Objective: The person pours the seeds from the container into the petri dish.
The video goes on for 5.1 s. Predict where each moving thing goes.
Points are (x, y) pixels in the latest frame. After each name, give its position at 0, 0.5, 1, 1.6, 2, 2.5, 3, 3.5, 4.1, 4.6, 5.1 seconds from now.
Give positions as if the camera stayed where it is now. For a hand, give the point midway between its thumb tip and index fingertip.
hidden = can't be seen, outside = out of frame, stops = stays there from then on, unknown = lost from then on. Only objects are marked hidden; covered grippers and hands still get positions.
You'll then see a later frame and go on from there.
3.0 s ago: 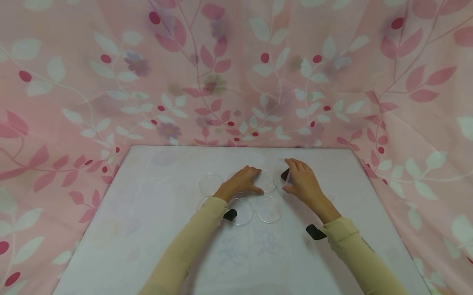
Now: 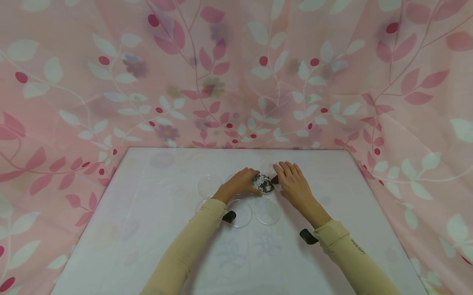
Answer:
clear square plastic seed container: (278, 177) (278, 177) (279, 176) (277, 174) (277, 173) (276, 174) (275, 173) (271, 171) (262, 169) (255, 170) (252, 172)

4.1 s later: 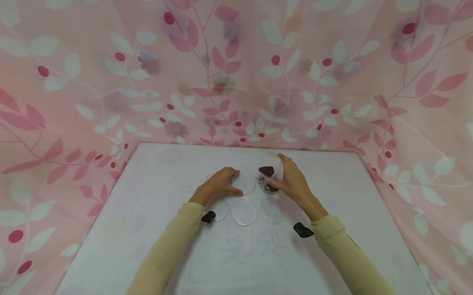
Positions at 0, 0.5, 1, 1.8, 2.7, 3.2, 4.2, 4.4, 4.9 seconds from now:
clear square plastic seed container: (271, 168) (263, 169) (260, 171) (257, 173) stops
right hand: (271, 168) (263, 169) (260, 171) (257, 174) (255, 177) stops

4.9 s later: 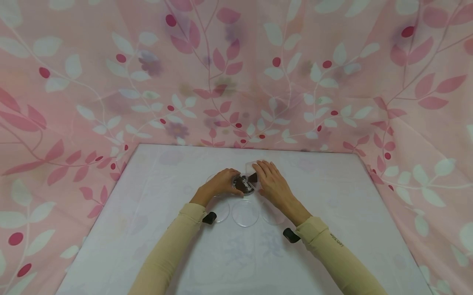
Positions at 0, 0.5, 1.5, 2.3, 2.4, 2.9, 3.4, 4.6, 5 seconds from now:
clear square plastic seed container: (255, 175) (255, 176) hidden (253, 177) (253, 176) (252, 175) (244, 172) (229, 173) (230, 172)
left hand: (240, 185) (240, 185) (228, 182) (212, 184) stops

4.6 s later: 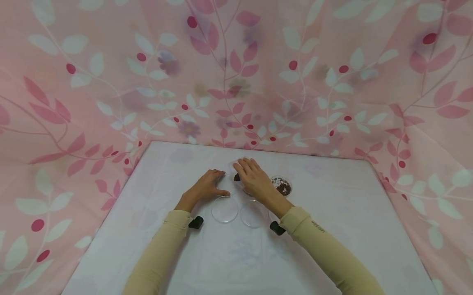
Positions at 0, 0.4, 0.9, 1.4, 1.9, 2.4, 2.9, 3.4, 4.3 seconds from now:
clear square plastic seed container: (240, 173) (241, 173) (241, 173) (242, 172) (243, 172) (243, 172) (243, 172) (245, 173) (259, 172)

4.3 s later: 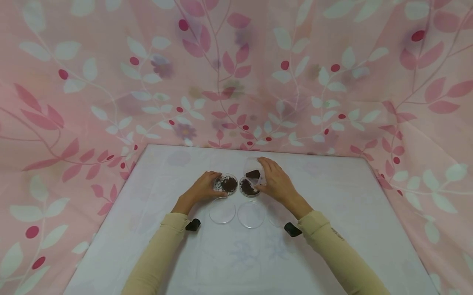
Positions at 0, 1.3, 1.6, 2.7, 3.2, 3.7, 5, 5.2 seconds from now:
clear square plastic seed container: (255, 172) (306, 182) (315, 189) (325, 198) stops
left hand: (222, 186) (222, 186) (222, 185) (222, 186) (222, 186) (223, 186) (267, 179) (273, 182)
right hand: (256, 173) (306, 184) (315, 189) (329, 201) (327, 201) (326, 202) (298, 195) (287, 201)

